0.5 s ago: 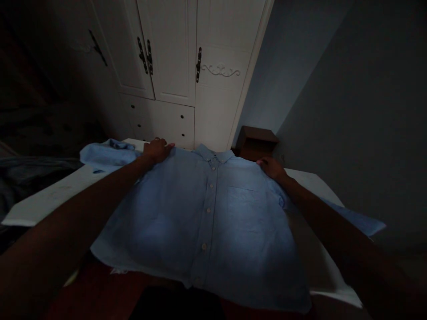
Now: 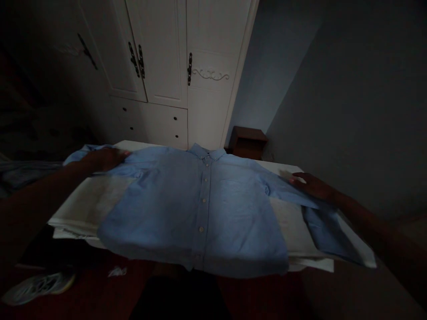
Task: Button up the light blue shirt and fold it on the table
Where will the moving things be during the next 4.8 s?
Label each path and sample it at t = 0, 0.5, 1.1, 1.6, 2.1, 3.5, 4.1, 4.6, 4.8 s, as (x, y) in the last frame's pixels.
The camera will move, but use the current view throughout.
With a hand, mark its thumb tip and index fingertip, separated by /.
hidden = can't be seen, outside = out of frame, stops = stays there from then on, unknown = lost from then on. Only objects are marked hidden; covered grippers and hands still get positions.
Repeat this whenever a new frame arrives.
light blue button-up shirt: (204, 202) (203, 201) (201, 201) (198, 199) (197, 198) (196, 200) (203, 209) (225, 240) (206, 231)
right hand: (285, 177)/(285, 175) (327, 211)/(326, 204) (362, 179)/(363, 183) (335, 209)/(333, 195) (361, 189)/(359, 188) (413, 240)/(410, 247) unknown

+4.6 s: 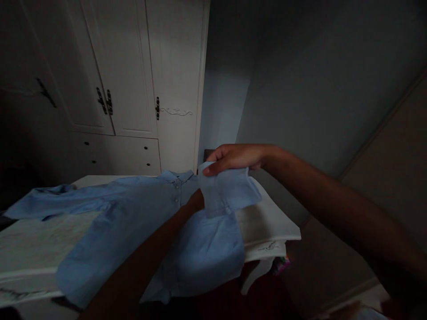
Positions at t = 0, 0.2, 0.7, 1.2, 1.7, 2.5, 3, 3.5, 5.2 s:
left hand: (210, 193)/(212, 189) (177, 195)/(183, 194) (165, 269)/(157, 262) (130, 276)/(131, 267) (197, 197)/(194, 200) unknown
right hand: (203, 176)/(211, 181) (172, 232)/(185, 226) (222, 207)/(214, 201) (232, 205)/(226, 200) (230, 201)/(226, 194) (235, 206)/(229, 203) (239, 197)/(232, 188) (208, 186)/(209, 182) (232, 208)/(230, 204)

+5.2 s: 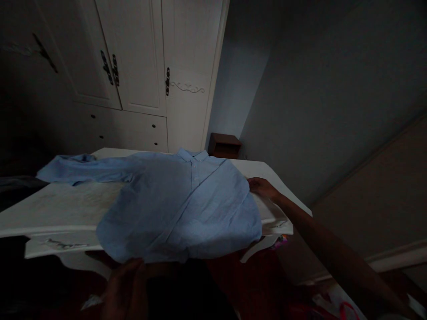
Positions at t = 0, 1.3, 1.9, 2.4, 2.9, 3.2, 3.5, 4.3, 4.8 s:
left hand: (146, 265)/(142, 262) (210, 224)/(204, 206) (170, 232)/(166, 223) (166, 252)/(154, 248) (154, 259)/(157, 259) (141, 259)/(147, 270) (124, 253)/(132, 259) (61, 178)/(60, 174) (121, 140)/(132, 138)
right hand: (248, 189)/(245, 185) (252, 184)/(246, 183) (225, 183)/(226, 172) (223, 184)/(226, 177) unknown

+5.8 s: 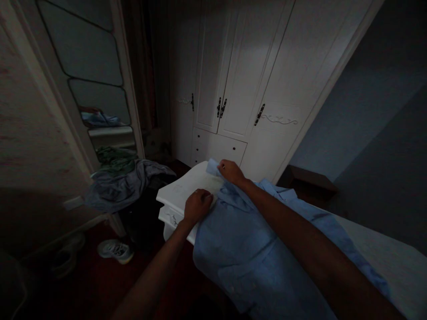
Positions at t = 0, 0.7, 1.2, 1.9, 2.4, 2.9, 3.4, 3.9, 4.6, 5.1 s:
light blue button-up shirt: (268, 245) (273, 247) (267, 248) (284, 255) (283, 252) (287, 257) (272, 245) (274, 252) (269, 243) (269, 243)
left hand: (211, 195)/(210, 196) (224, 193)/(225, 187) (219, 188)/(220, 187) (230, 231)/(227, 224) (258, 305)/(247, 287) (262, 295)/(264, 284) (270, 307)/(264, 301) (219, 210)/(217, 196) (217, 205)/(223, 195) (222, 200)/(220, 190)

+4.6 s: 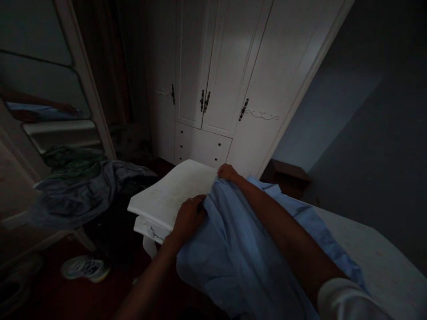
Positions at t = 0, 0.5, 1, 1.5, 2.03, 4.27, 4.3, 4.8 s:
light blue button-up shirt: (257, 244) (256, 244) (258, 247) (256, 247) (255, 248) (260, 253) (260, 254) (259, 250)
left hand: (202, 210)/(208, 198) (207, 204)/(205, 193) (202, 199)/(204, 195) (200, 196)/(205, 189) (202, 201)/(204, 200) (209, 190)/(203, 202) (211, 191)/(203, 202) (215, 199)/(204, 201)
right hand: (218, 176)/(218, 174) (222, 170)/(223, 170) (224, 178)/(224, 176) (225, 183)/(226, 175) (239, 197)/(241, 190) unknown

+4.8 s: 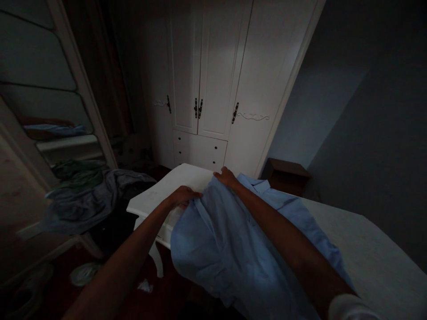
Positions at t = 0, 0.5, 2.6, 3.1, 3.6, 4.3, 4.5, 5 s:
left hand: (204, 196)/(195, 199) (196, 196)/(195, 199) unknown
right hand: (215, 174)/(219, 173) (216, 175)/(219, 178) (215, 185)/(220, 178) (268, 180)/(267, 177) (282, 197)/(280, 195) (286, 193)/(278, 189) (277, 190)/(272, 190) (279, 192)/(272, 191)

